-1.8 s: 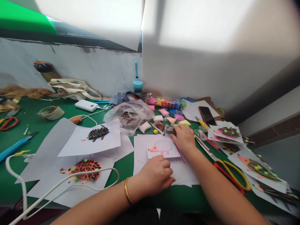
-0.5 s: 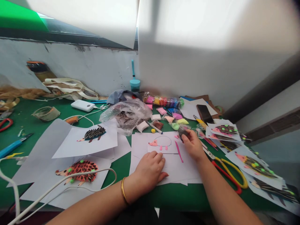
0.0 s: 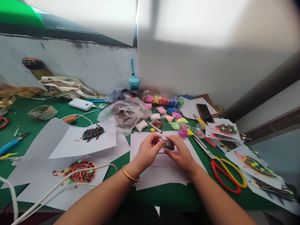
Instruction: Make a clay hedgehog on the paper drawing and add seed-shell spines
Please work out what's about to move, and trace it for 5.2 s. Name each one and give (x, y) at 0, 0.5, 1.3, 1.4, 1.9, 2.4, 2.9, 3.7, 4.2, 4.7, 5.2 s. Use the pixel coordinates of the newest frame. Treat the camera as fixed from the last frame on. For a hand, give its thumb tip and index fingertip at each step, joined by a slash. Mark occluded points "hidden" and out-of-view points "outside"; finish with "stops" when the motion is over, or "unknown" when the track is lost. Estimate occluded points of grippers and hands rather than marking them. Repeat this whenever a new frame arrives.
dark clay packet: (168, 144) (168, 146) (168, 147) (170, 140) (168, 127) stops
pink sculpting tool: (178, 151) (178, 151) (178, 151) (178, 151) (178, 151) (178, 151) (178, 151) (178, 148) (184, 146) (165, 155) (170, 163)
left hand: (163, 142)/(161, 139) (160, 143)/(160, 144) (155, 139)/(156, 144) (152, 137)/(154, 145) (158, 141)/(157, 144) (159, 142)/(158, 148) (162, 144)/(161, 148) (156, 148)/(156, 151) (155, 155)/(157, 150) (154, 145)/(155, 151) (156, 145)/(158, 151)
right hand: (165, 150)/(165, 138) (166, 149)/(164, 143) (165, 149)/(164, 144) (169, 142)/(167, 137) (169, 129)/(169, 122) (172, 148)/(168, 142) (173, 147)/(169, 142) (177, 146)/(175, 143) (185, 146)/(183, 144) (169, 155)/(163, 147) (166, 161)/(161, 157)

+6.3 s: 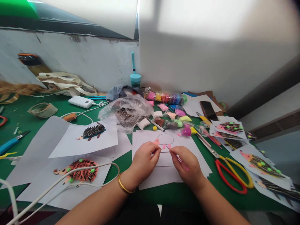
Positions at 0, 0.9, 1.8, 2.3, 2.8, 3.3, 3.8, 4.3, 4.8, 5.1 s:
pink sculpting tool: (178, 159) (174, 154) (178, 155) (178, 154) (179, 159) (179, 158) (179, 159) (179, 160) (180, 160) (182, 164)
left hand: (160, 151)/(162, 152) (162, 158)/(163, 161) (162, 157)/(163, 158) (161, 160)/(164, 160) (161, 152)/(161, 152) (161, 151)/(163, 154) (161, 153)/(163, 155) (162, 154)/(164, 155) (164, 151)/(165, 153) (166, 152)/(164, 154)
right hand: (173, 155)/(168, 151) (170, 153)/(167, 152) (173, 153)/(170, 153) (173, 152)/(171, 152) (174, 156)/(170, 155) (174, 157)/(170, 155) (174, 157)/(170, 155) (173, 158)/(169, 156) (174, 157)/(170, 156) (175, 162)/(171, 158)

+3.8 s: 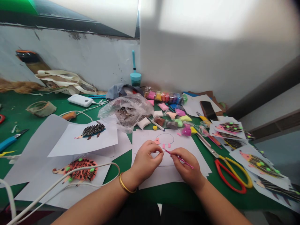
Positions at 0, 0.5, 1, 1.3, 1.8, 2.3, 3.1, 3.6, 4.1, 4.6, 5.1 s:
pink sculpting tool: (179, 159) (179, 159) (180, 159) (182, 164) (183, 164) (182, 164) (181, 157) (178, 155) stops

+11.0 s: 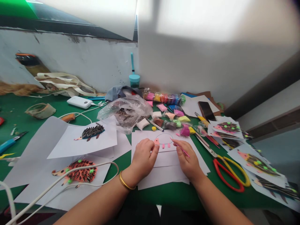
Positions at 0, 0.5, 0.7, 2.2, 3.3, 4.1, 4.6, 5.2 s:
left hand: (157, 146)/(155, 152) (157, 148)/(160, 148) (156, 151)/(157, 150) (160, 163)/(156, 151) (158, 166)/(153, 148) (157, 166)/(153, 150) unknown

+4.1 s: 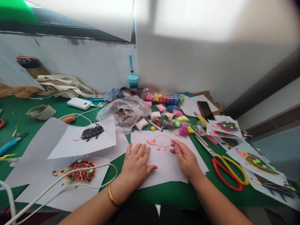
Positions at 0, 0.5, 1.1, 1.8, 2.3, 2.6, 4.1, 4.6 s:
right hand: (176, 146)/(172, 141) (176, 146)/(172, 141) (176, 147)/(171, 141) (175, 147)/(170, 142) (173, 151)/(167, 144) (173, 150)/(167, 144) (176, 145)/(174, 152) (173, 147)/(172, 152)

